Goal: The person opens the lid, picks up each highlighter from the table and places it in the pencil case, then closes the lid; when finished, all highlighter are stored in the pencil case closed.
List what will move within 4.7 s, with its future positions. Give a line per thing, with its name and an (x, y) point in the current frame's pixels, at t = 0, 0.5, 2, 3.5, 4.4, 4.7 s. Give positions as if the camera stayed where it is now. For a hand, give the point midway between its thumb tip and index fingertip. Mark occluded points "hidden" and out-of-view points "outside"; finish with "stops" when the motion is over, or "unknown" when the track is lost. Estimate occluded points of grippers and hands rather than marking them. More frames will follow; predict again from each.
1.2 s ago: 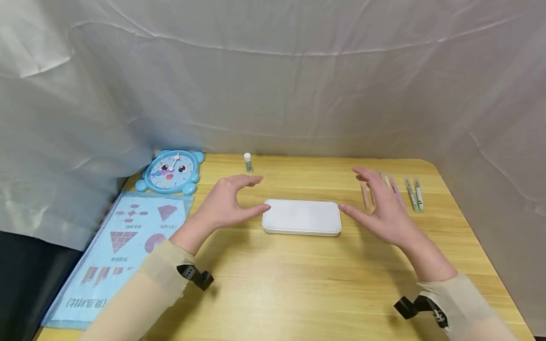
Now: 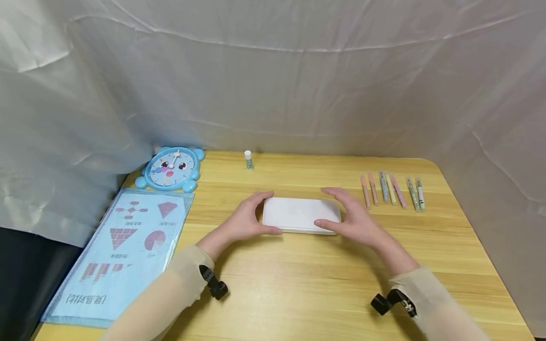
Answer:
right hand: (320, 206) (311, 212) (306, 213) (329, 186) (330, 183) (330, 182)

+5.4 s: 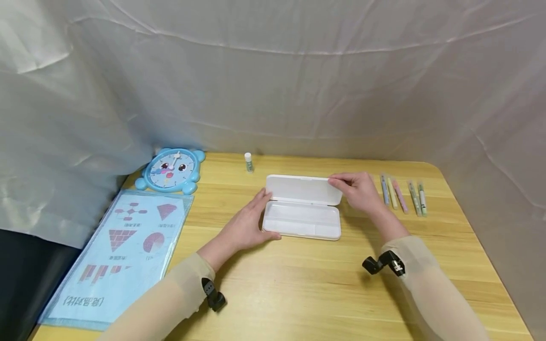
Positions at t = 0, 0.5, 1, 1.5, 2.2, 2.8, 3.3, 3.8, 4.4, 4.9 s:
right hand: (330, 180) (330, 179) (330, 180) (330, 179) (330, 180) (334, 176) (360, 172) (370, 191) (368, 202) (365, 205)

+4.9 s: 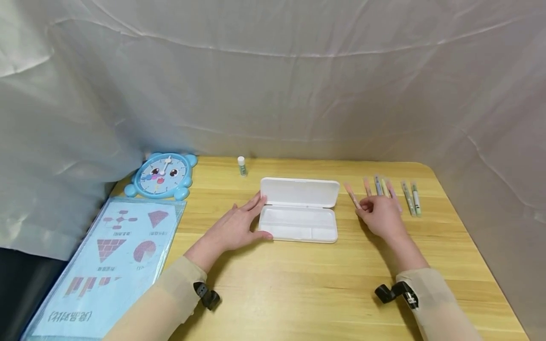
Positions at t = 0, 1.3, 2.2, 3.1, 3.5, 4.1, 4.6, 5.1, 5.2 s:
peach-pink highlighter: (353, 198) (349, 172) (300, 204) (290, 219) stops
right hand: (360, 207) (359, 184) (311, 208) (302, 219) (305, 217) (332, 204) (358, 194) (371, 195) (371, 197)

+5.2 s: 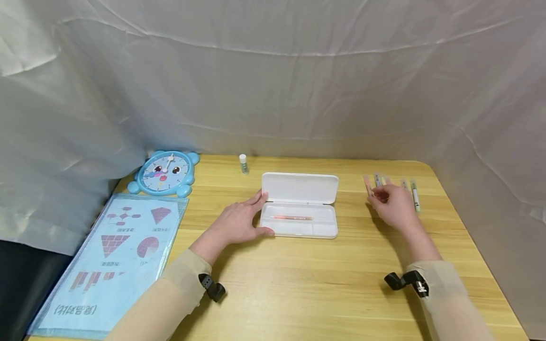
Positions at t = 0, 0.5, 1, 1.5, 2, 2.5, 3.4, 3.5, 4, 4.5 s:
peach-pink highlighter: (369, 190) (367, 191) (360, 192) (360, 182) (356, 171) (341, 168) (304, 197) (300, 199) (293, 211) (292, 214)
right hand: (372, 195) (369, 199) (368, 199) (371, 191) (367, 180) (354, 178) (315, 200) (312, 203) (304, 211) (303, 214)

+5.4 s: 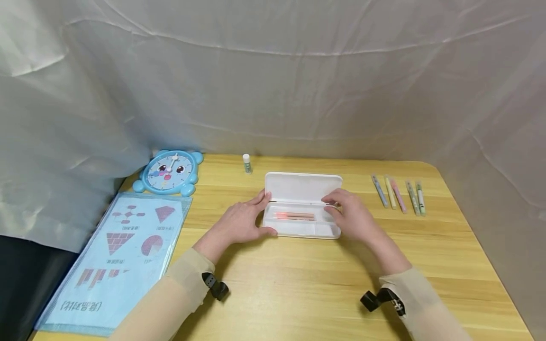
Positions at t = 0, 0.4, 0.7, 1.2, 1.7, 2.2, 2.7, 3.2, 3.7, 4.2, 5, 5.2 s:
blue highlighter: (380, 191) (380, 191) (380, 191) (380, 190) (369, 192) (365, 193) (367, 180) (348, 172) (323, 188) (301, 200) (293, 208) (293, 209)
right hand: (326, 205) (356, 194) (379, 191) (383, 197) (381, 201) (377, 200) (379, 188) (363, 182) (336, 194) (315, 202) (306, 210) (307, 210)

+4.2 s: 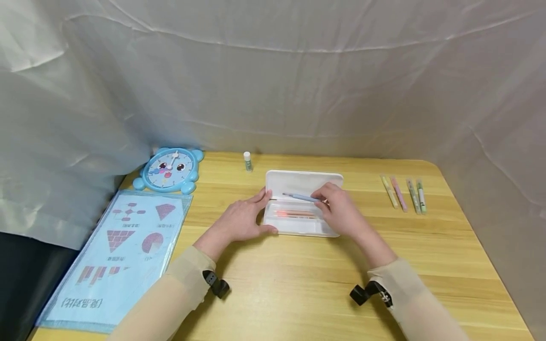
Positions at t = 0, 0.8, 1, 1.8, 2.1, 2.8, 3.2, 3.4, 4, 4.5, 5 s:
blue highlighter: (302, 198) (294, 206) stops
yellow highlighter: (389, 191) (389, 191) (389, 191) (389, 191) (389, 191) (389, 191) (389, 191) (389, 191) (387, 190) (374, 191) (373, 179)
right hand: (316, 201) (307, 208) (308, 209) (311, 206) (322, 201) (370, 188) (391, 187) (397, 189) (391, 199) (387, 199) (384, 188)

